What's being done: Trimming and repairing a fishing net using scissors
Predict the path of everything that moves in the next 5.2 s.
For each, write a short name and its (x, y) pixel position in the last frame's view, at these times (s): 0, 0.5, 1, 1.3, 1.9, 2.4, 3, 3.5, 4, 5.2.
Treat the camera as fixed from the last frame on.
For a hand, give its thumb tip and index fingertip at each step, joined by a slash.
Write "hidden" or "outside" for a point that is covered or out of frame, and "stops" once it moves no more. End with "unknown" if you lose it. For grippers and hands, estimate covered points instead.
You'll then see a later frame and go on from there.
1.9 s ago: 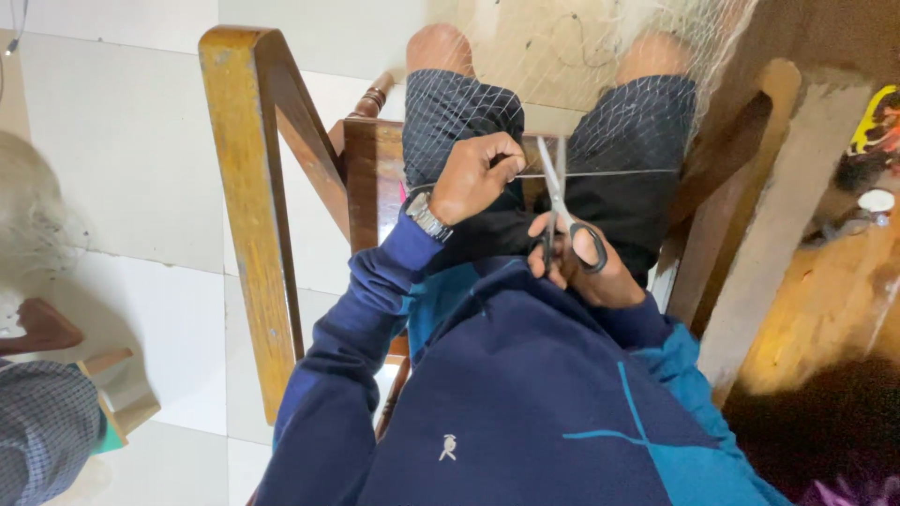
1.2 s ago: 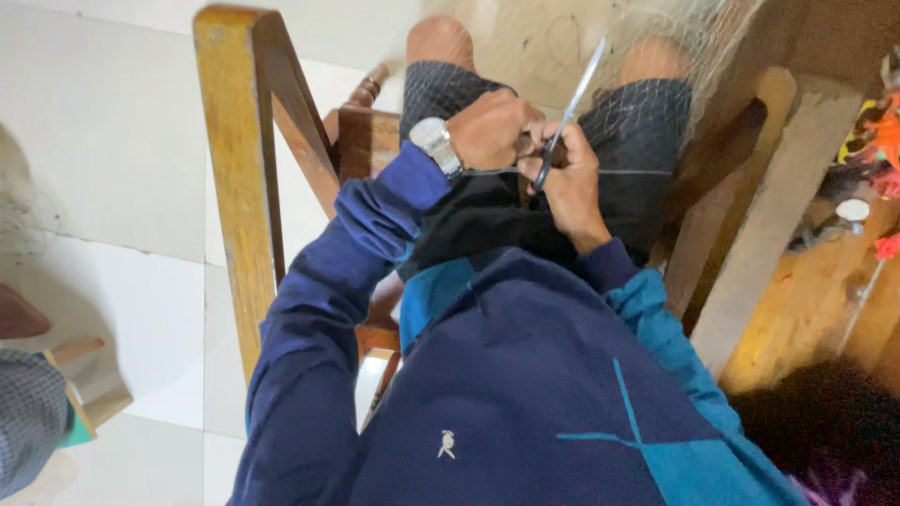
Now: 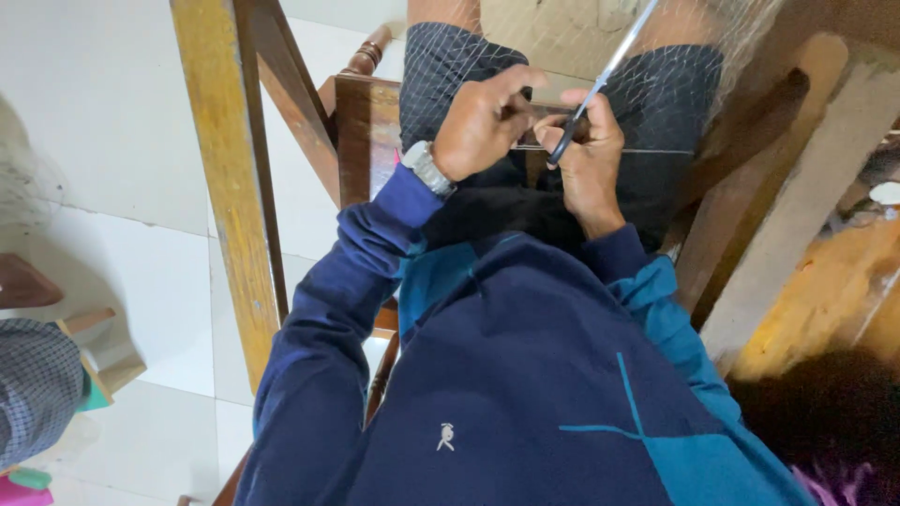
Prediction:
black-handled scissors: (600, 83) (577, 83) (579, 77) (578, 72) (571, 69) (610, 119) (617, 122) (617, 119) (616, 121) (625, 116)
translucent white fishing net: (591, 67) (583, 73) (584, 72) (584, 71) (583, 67) (570, 61) (570, 64) (577, 65) (577, 65) (592, 50)
left hand: (529, 117)/(542, 85) (509, 117)/(519, 103) (510, 116)/(515, 105) (506, 118)/(519, 109) (495, 131)/(518, 109) (554, 165)/(563, 171) (541, 234)/(549, 233) (509, 212)/(512, 206) (509, 212)/(511, 206) (534, 171)/(548, 154)
right hand: (539, 131)/(563, 103) (534, 128)/(551, 100) (544, 126)/(557, 96) (541, 123)/(554, 94) (537, 122)/(548, 93) (559, 161)/(579, 135) (565, 162)/(585, 136) stops

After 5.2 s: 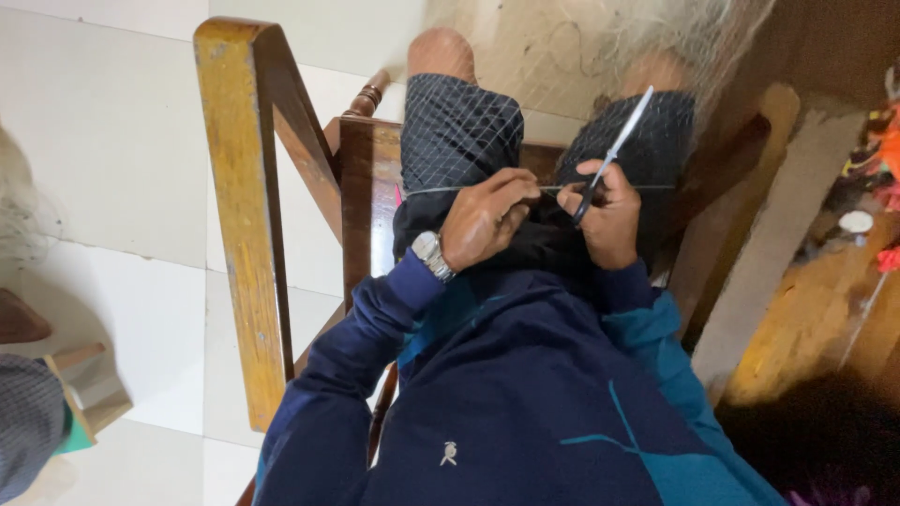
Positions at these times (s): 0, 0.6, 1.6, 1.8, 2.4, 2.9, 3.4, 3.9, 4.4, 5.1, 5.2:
black-handled scissors: (612, 155) (600, 148) (624, 141) (631, 170) (637, 202) (656, 194) (687, 195) (630, 135) (633, 133) (651, 158) (654, 157)
translucent white fishing net: (579, 98) (556, 87) (584, 93) (584, 102) (598, 106) (610, 103) (606, 98) (560, 92) (556, 80) stops
left hand: (531, 206)/(543, 190) (538, 189)/(535, 187) (519, 171)/(518, 166) (519, 167)/(519, 166) (501, 166)/(506, 166) (531, 180)/(530, 174) (556, 164)/(560, 164) (552, 173)/(551, 145) (554, 181)/(563, 174) (547, 171)/(556, 168) (544, 171)/(553, 168)
right hand: (559, 195)/(578, 172) (547, 192)/(565, 166) (571, 181)/(591, 154) (579, 209)/(599, 186) (603, 244)/(604, 215) (608, 235)/(625, 208) (616, 219)/(648, 192) (587, 164)/(613, 125) (602, 167)/(609, 133) (622, 193)/(624, 158) (625, 200)/(627, 162)

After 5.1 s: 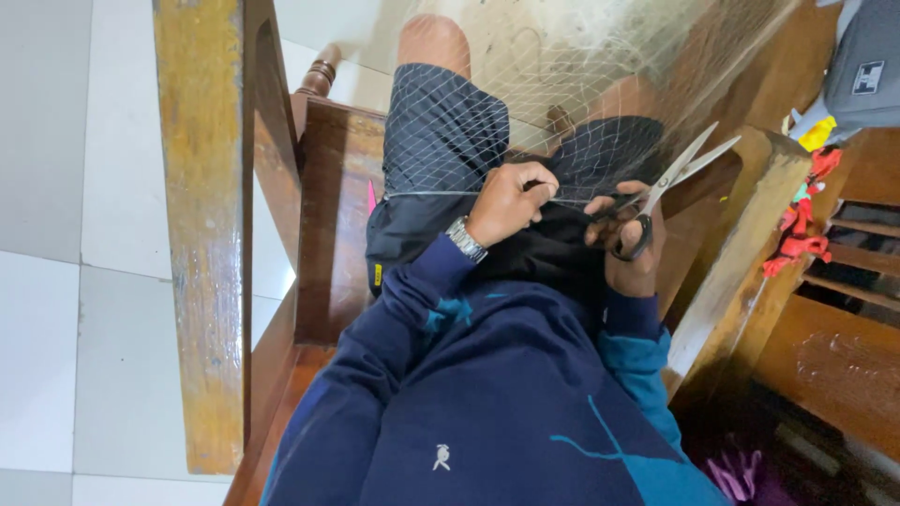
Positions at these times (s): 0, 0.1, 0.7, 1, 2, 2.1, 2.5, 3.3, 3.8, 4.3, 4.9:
black-handled scissors: (658, 188) (661, 188) (651, 184) (653, 188) (672, 190) (659, 196) (577, 258) (560, 232) (602, 249) (616, 162) (631, 161)
left hand: (551, 189)/(559, 186) (548, 189)/(557, 186) (550, 198)/(555, 197) (569, 217)/(554, 209) (541, 199)/(548, 203) (540, 196)/(547, 200) (540, 195)/(546, 201) (541, 199)/(547, 207) (548, 178)/(547, 188) (531, 162)/(533, 175) (536, 164)/(538, 175)
right hand: (632, 220)/(626, 184) (635, 227)/(629, 188) (630, 212)/(625, 178) (627, 220)/(624, 183) (619, 200)/(644, 180) (607, 225)/(628, 200) (577, 305)/(564, 282) (555, 272)/(557, 259) (594, 298)/(579, 261) (568, 194)/(591, 163) (615, 200)/(605, 161)

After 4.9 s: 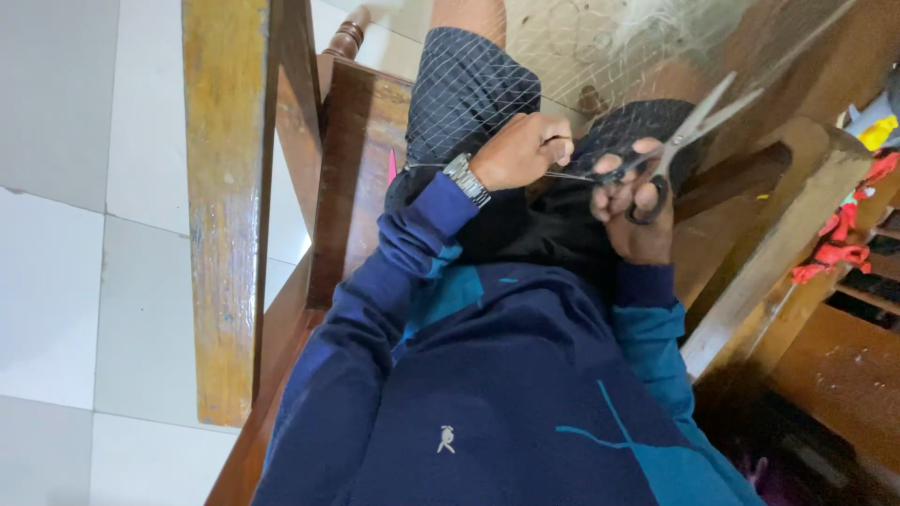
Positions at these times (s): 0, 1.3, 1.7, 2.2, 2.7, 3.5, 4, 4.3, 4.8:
black-handled scissors: (669, 148) (686, 168) (686, 169) (679, 176) (691, 178) (683, 200) (686, 190) (672, 181) (669, 202)
translucent white fishing net: (596, 84) (613, 68) (636, 50) (666, 16) (632, 77) (633, 91) (624, 91) (627, 89) (633, 89)
left hand: (568, 144)/(569, 156) (583, 142)/(582, 147) (584, 157)/(590, 137) (570, 173)/(569, 170) (568, 172)/(569, 170) (564, 190)/(574, 166) (561, 175)/(567, 171) (568, 178)/(573, 172) (573, 182)/(579, 165)
right hand: (648, 188)/(641, 146) (675, 195)/(662, 161) (672, 195)/(656, 164) (661, 191)/(653, 171) (688, 193)/(658, 175) (666, 209)/(654, 196) (672, 202)/(656, 188) (617, 202)/(641, 183) (634, 224)/(638, 203)

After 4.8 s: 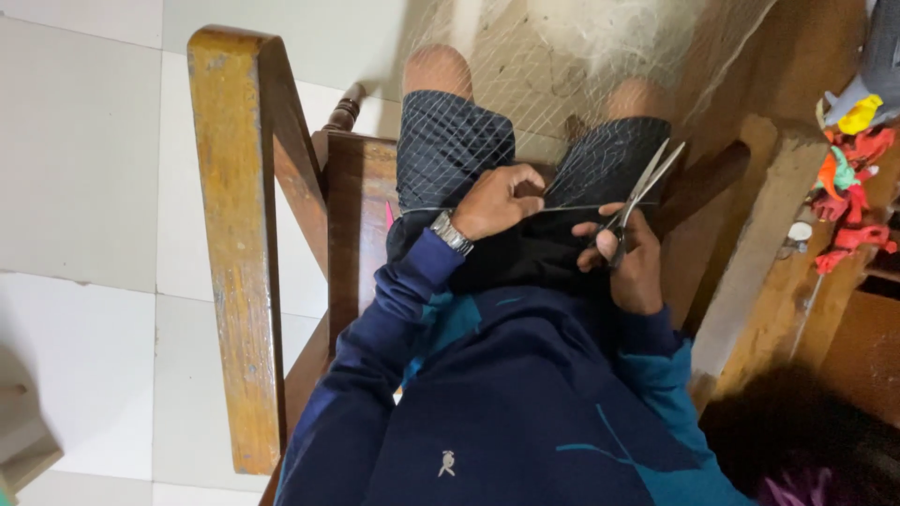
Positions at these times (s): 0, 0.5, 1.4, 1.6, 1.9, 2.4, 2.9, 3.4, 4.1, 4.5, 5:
black-handled scissors: (629, 207) (584, 257) (552, 240) (550, 237) (552, 240) (549, 235) (560, 240) (581, 195) (556, 161) (567, 161) (568, 152)
translucent white fishing net: (577, 112) (576, 118) (579, 121) (579, 120) (579, 120) (575, 123) (575, 124) (568, 126) stops
left hand: (540, 202)/(544, 186) (521, 204)/(527, 206) (525, 198)/(532, 198) (526, 197)/(530, 197) (524, 199)/(531, 200) (523, 199)/(527, 201) (531, 194)/(534, 195) (512, 164)/(530, 176) (526, 187)/(531, 178) (520, 196)/(528, 196) (511, 180)/(517, 183)
right hand: (599, 231)/(603, 212) (586, 304)/(570, 281) (554, 272)/(543, 264) (551, 270)/(539, 260) (560, 268)/(540, 261) (558, 263)/(539, 257) (568, 271)/(543, 260) (550, 243)/(561, 213) (525, 200)/(539, 176) (528, 197)/(546, 175) (532, 195)/(548, 173)

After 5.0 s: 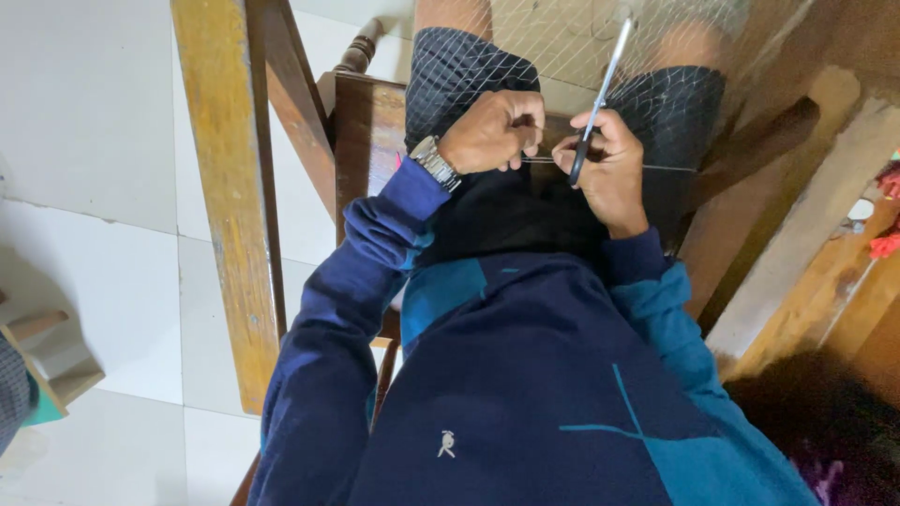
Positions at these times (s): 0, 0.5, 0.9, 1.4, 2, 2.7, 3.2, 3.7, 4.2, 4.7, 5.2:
black-handled scissors: (599, 105) (597, 97) (603, 93) (573, 103) (591, 105) (615, 200) (571, 213) (570, 210) (605, 207) (580, 220) (642, 205)
translucent white fishing net: (596, 76) (595, 75) (596, 74) (603, 61) (597, 65) (612, 64) (619, 62) (618, 66) (614, 70) (606, 76) (647, 78)
left hand: (530, 135)/(537, 140) (537, 141)/(540, 142) (538, 141)/(543, 147) (547, 139)/(547, 141) (538, 137)/(534, 141) (539, 135)/(539, 137) (540, 139)/(541, 139) (543, 142)/(543, 140) (545, 135)/(548, 135) (533, 135)/(535, 139) (558, 129)/(561, 138)
right hand: (553, 153)/(573, 129) (555, 147)/(574, 124) (557, 143)/(578, 120) (540, 151)/(558, 121) (550, 152)/(567, 125) (623, 251)/(584, 217) (620, 237)/(548, 242) (624, 229)/(546, 239) (586, 249)/(582, 231) (578, 259)/(560, 249) (613, 251)/(610, 227)

